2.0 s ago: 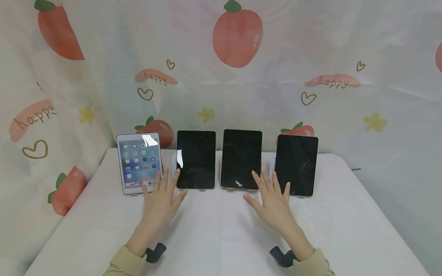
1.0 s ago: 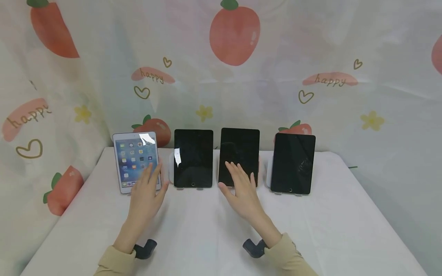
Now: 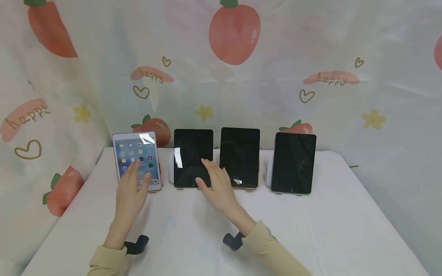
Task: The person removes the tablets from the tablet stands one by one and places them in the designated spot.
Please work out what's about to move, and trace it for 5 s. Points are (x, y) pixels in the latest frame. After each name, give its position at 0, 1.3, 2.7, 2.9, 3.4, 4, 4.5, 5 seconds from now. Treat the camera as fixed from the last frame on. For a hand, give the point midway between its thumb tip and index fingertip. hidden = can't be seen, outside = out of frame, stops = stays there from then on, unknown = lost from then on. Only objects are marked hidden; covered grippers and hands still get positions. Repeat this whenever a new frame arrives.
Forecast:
left hand: (153, 167) (132, 158) (118, 148) (118, 147) (120, 145) (121, 145) (120, 145) (117, 146)
right hand: (207, 169) (180, 159) (166, 147) (165, 145) (164, 140) (165, 139) (164, 141) (161, 141)

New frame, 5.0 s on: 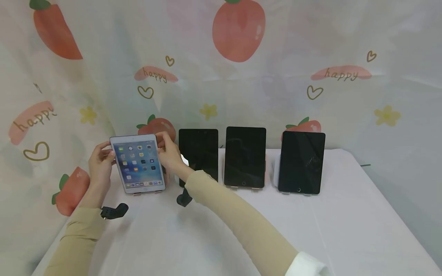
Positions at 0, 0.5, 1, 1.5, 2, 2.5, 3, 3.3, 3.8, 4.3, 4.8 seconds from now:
white tablet with lit screen: (138, 164) (135, 165) (135, 172) (133, 186) (132, 196) (133, 206) (132, 212) (131, 215) (133, 220) (133, 225) (133, 228)
left hand: (122, 146) (118, 146) (117, 152) (116, 163) (115, 171) (118, 181) (119, 186) (120, 188) (122, 192) (124, 197) (126, 201)
right hand: (165, 142) (164, 142) (165, 149) (164, 161) (163, 170) (165, 178) (165, 184) (165, 186) (167, 191) (166, 196) (167, 199)

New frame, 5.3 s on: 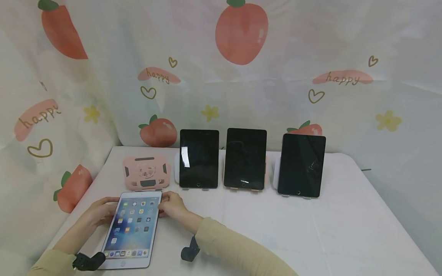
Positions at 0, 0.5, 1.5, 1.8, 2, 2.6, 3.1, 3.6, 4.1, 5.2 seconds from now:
right hand: (168, 200) (168, 201) (168, 202) (169, 201) (170, 198) (175, 194) (188, 184) (207, 179) (225, 166) (231, 142)

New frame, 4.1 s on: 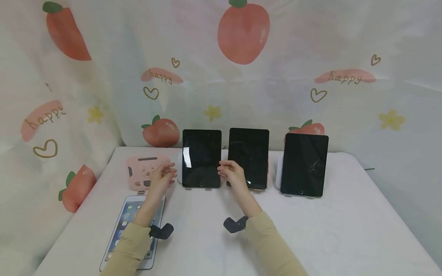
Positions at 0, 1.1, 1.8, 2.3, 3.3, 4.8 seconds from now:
left hand: (181, 168) (187, 146) (188, 138) (190, 138) (189, 139) (187, 145)
right hand: (228, 165) (234, 141) (230, 139) (229, 137) (229, 138) (229, 143)

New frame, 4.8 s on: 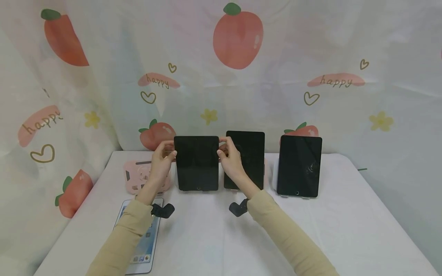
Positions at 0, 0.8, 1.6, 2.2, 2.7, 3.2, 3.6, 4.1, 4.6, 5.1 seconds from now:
black tablet: (197, 163) (194, 184) (189, 210) (187, 222) (188, 224) (188, 225) stops
left hand: (185, 147) (179, 166) (173, 186) (174, 195) (175, 198) (176, 197) (178, 199) (179, 201) stops
right hand: (225, 145) (224, 163) (220, 186) (219, 194) (219, 196) (220, 197) (220, 200) (220, 203) (221, 202) (219, 205)

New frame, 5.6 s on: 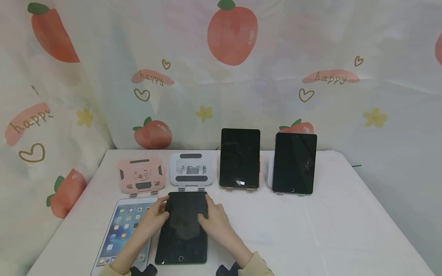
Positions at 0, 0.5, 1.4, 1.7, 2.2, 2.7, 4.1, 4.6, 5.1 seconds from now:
left hand: (176, 203) (180, 200) (203, 184) (209, 177) (219, 168) (223, 157) (228, 141) stops
right hand: (211, 203) (214, 200) (235, 187) (241, 183) (254, 174) (263, 161) (268, 139) stops

